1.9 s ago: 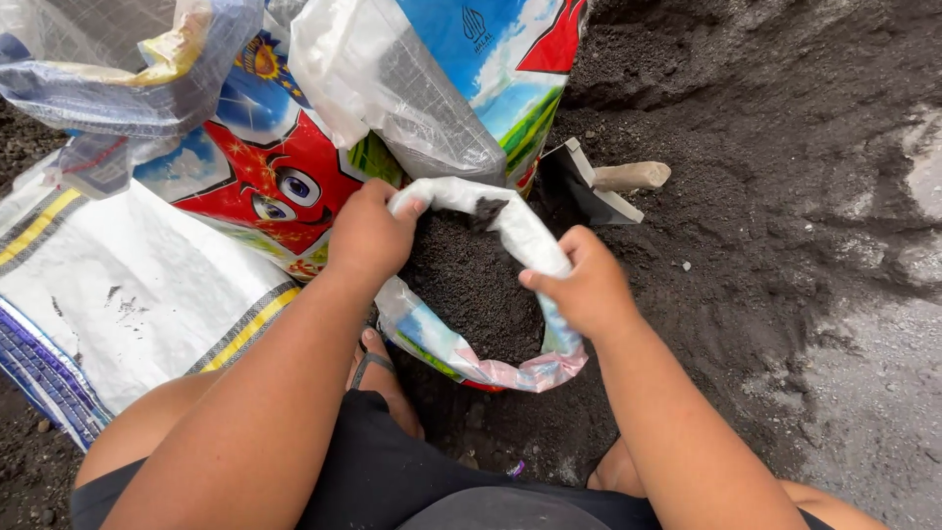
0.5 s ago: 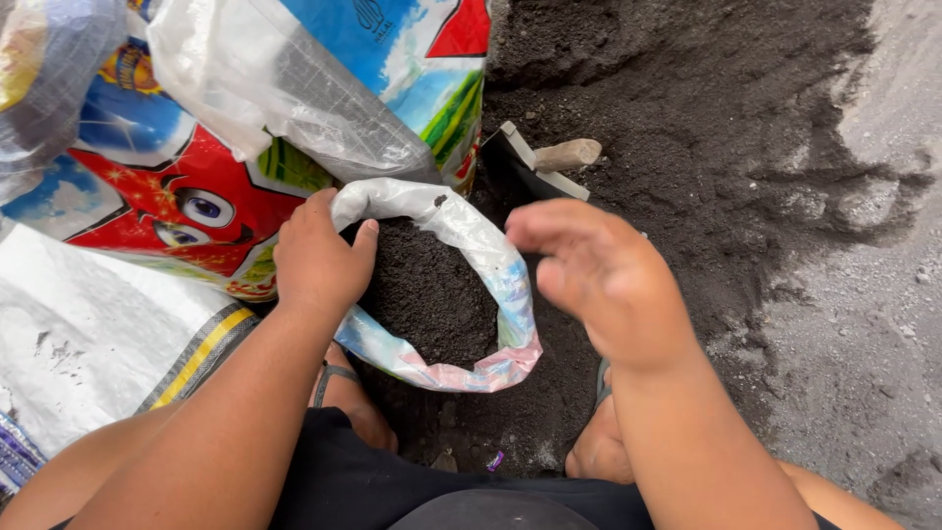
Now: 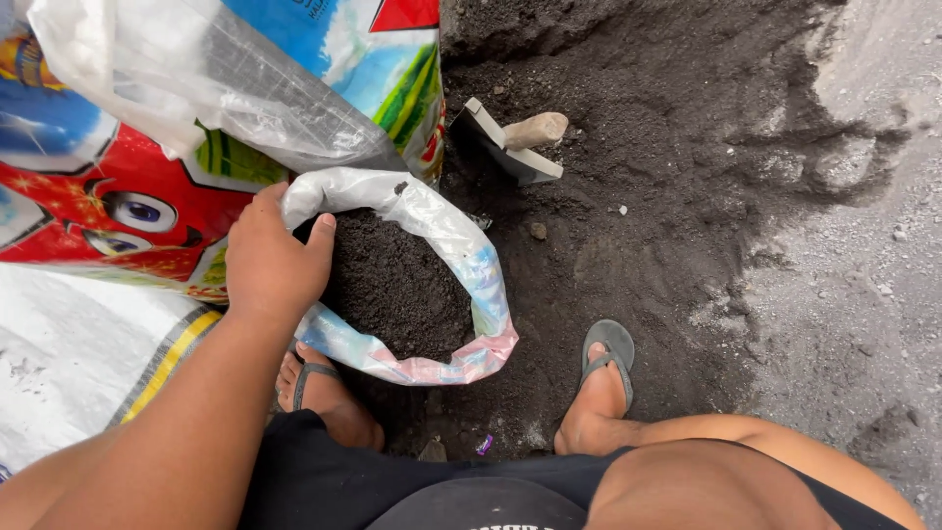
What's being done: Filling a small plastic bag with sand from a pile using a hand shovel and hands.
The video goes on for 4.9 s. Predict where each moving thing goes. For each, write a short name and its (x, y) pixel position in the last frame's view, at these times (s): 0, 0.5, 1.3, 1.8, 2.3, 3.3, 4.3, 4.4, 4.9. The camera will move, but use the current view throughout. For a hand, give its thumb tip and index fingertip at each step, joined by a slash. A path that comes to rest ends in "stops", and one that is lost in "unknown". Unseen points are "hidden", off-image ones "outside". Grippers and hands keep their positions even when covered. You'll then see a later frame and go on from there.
small plastic bag of sand with rolled rim: (397, 277) (401, 280) (395, 270) (403, 268) (410, 262) (425, 276) (420, 281) (421, 283) (415, 274)
left hand: (325, 217)/(279, 194) (320, 218)/(279, 194) (303, 254)/(284, 259) (322, 282)/(292, 299) (335, 298)/(301, 300) (395, 343)/(370, 326) (324, 224)/(295, 232) (312, 213)/(303, 236) (298, 214)/(293, 228)

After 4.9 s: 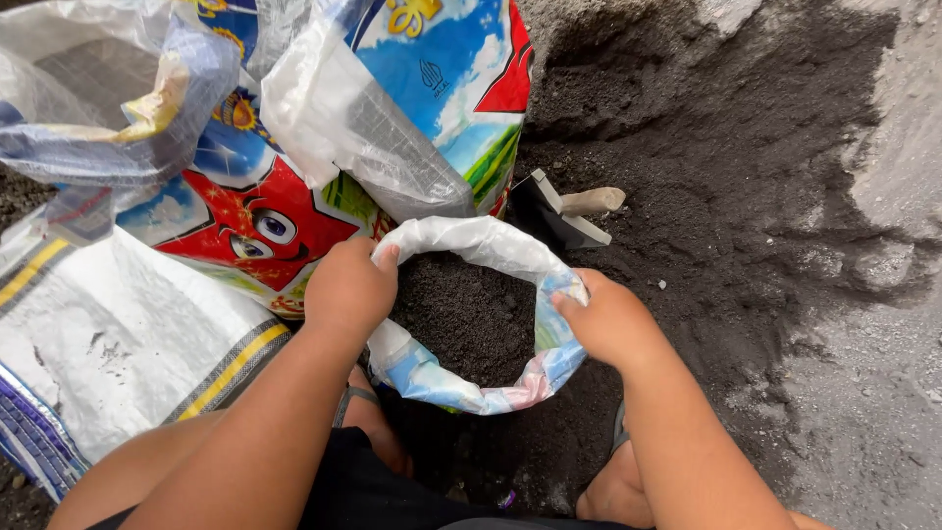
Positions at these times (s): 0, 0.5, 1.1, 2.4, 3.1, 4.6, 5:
small plastic bag of sand with rolled rim: (474, 314) (480, 314) (474, 314) (479, 316) (464, 305) (462, 326) (478, 336)
left hand: (386, 248)/(375, 260) (409, 251)/(403, 250) (420, 257)/(415, 209) (437, 249)/(395, 211) (364, 310)/(347, 275) (493, 422)/(501, 402) (485, 456)/(474, 448)
right hand: (558, 298)/(566, 279) (566, 273)/(562, 276) (564, 276)/(573, 262) (550, 359)/(560, 330) (557, 349)/(561, 341) (569, 311)/(587, 313) (601, 312)/(622, 315)

